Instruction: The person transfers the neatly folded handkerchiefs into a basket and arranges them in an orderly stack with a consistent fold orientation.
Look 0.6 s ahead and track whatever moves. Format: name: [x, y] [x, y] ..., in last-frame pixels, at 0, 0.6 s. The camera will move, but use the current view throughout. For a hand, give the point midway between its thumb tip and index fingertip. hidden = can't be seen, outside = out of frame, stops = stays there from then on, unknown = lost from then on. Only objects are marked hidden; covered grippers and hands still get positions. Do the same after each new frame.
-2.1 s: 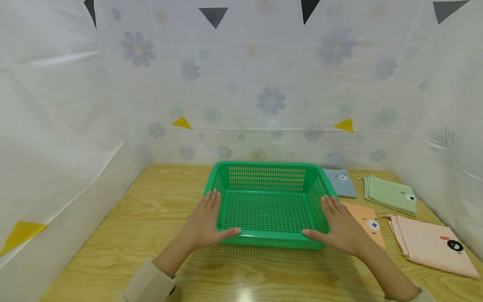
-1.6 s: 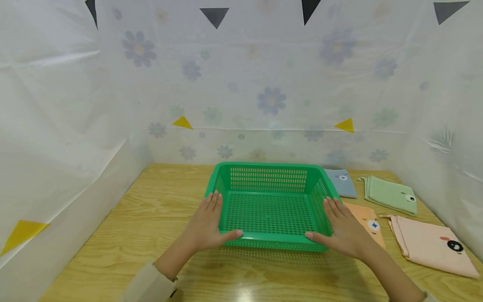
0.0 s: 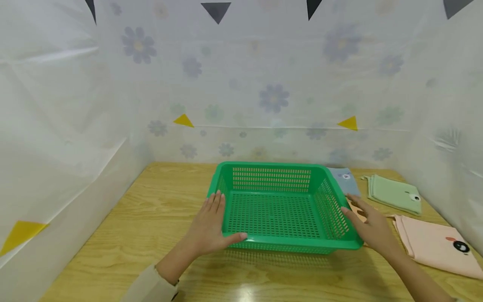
right hand: [347, 201] [366, 206]

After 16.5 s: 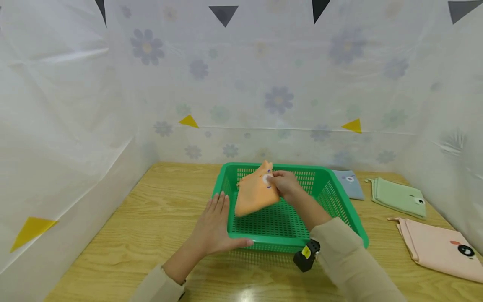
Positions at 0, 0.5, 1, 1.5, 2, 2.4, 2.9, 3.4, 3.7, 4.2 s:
folded orange handkerchief: [256, 192] [251, 194] [249, 199] [249, 204] [251, 208] stops
right hand: [270, 175] [263, 181] [261, 188] [264, 189] [265, 195] [265, 193] [276, 188] [288, 186] [293, 184] [303, 179]

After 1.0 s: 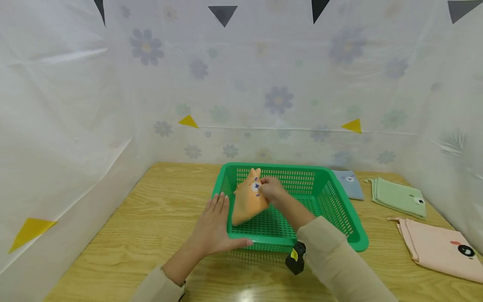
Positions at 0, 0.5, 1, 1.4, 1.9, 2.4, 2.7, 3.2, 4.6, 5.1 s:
folded orange handkerchief: [249, 200] [249, 204] [250, 208] stops
right hand: [260, 188] [263, 189] [265, 195] [265, 193] [276, 188] [287, 186] [293, 184] [303, 179] [331, 166] [342, 168]

